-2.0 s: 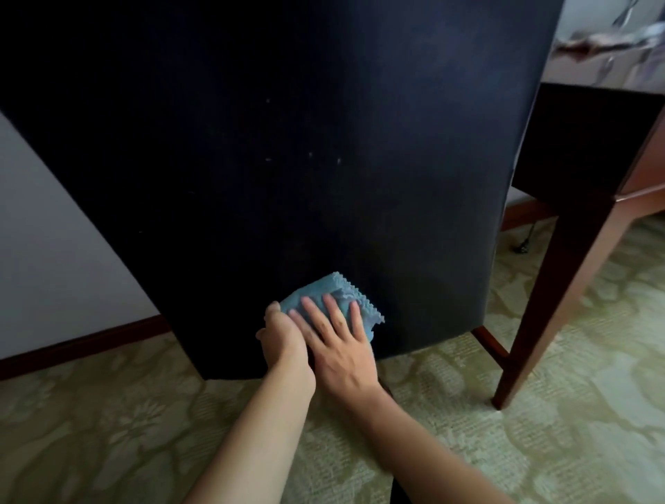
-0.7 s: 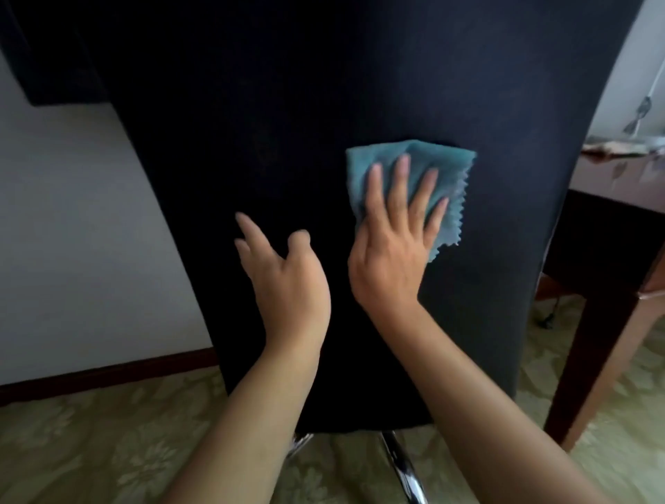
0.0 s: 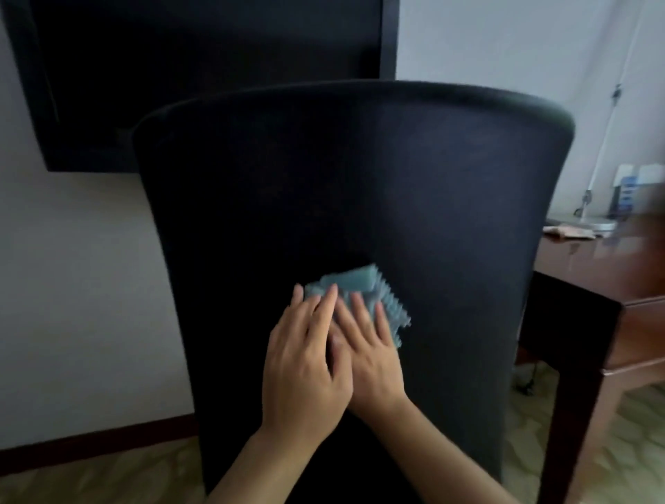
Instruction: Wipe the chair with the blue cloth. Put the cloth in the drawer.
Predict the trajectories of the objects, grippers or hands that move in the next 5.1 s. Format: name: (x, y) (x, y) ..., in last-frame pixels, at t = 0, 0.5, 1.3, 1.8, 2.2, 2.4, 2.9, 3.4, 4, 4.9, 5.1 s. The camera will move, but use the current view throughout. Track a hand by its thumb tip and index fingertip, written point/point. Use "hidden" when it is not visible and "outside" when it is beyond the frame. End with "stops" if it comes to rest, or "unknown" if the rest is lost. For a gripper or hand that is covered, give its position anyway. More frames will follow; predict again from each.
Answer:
blue cloth: (359, 301) (497, 334) (270, 406) (272, 382) (387, 288) (591, 63) outside outside outside (596, 247) (596, 247)
left hand: (334, 340)/(330, 290) (353, 342)/(354, 289) (205, 424)/(206, 390) (249, 375)/(258, 357) (360, 231)/(366, 214) outside outside outside outside (656, 257)/(643, 263) outside/(664, 265)
right hand: (325, 341)/(325, 300) (472, 349)/(499, 322) (260, 452)/(238, 432) (289, 382)/(274, 359) (400, 233)/(379, 225) outside outside outside outside outside outside

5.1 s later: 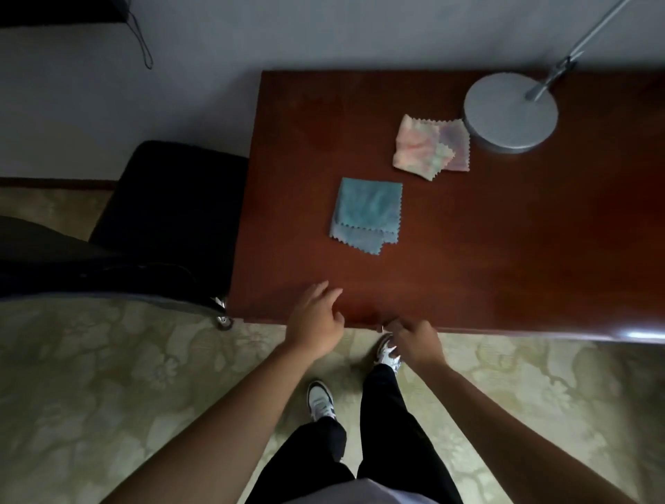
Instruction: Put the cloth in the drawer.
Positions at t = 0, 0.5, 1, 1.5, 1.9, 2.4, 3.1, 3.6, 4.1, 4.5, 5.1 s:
blue cloth: (367, 213) (367, 213) (367, 213) (367, 213) (367, 213) (367, 213) (371, 216) (363, 237) (320, 366) (309, 381) (297, 378)
pink cloth: (429, 147) (429, 147) (429, 147) (429, 147) (429, 147) (429, 147) (422, 142) (417, 235) (373, 381) (366, 384) (370, 380)
wooden desk drawer: (376, 328) (378, 329) (383, 337) (377, 350) (378, 377) (387, 383) stops
left hand: (337, 308)/(340, 284) (330, 343)/(337, 300) (326, 356)/(338, 322) (331, 386)/(339, 369) (333, 446)/(329, 427) (364, 247)/(366, 243) (346, 208)/(346, 199) (353, 236)/(352, 224) (312, 371)/(317, 356) (289, 382)/(288, 360) (320, 466)/(322, 431)
right hand: (393, 329)/(384, 336) (380, 340)/(382, 334) (381, 367)/(378, 375) (407, 380)/(409, 373) (415, 425)/(415, 418) (420, 222)/(413, 219) (422, 136)/(430, 122) (418, 237)/(418, 227) (381, 375)/(380, 371) (364, 374)/(385, 368) (344, 462)/(338, 422)

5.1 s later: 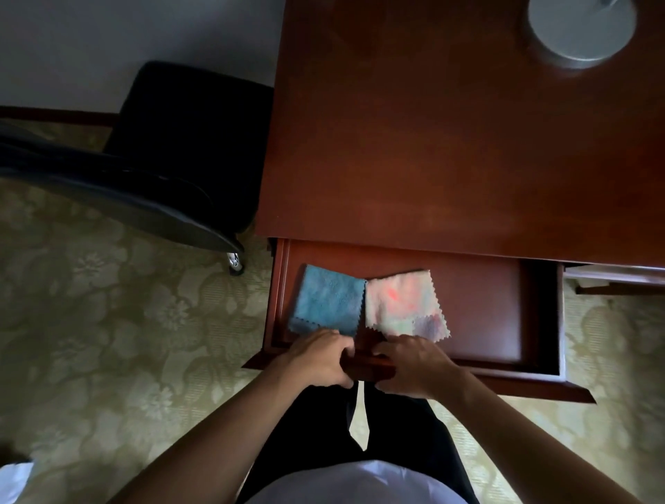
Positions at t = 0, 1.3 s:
wooden desk drawer: (418, 316) (419, 260)
left hand: (353, 383)/(353, 353) (308, 228)/(333, 255)
right hand: (378, 380)/(369, 346) (464, 235)/(430, 249)

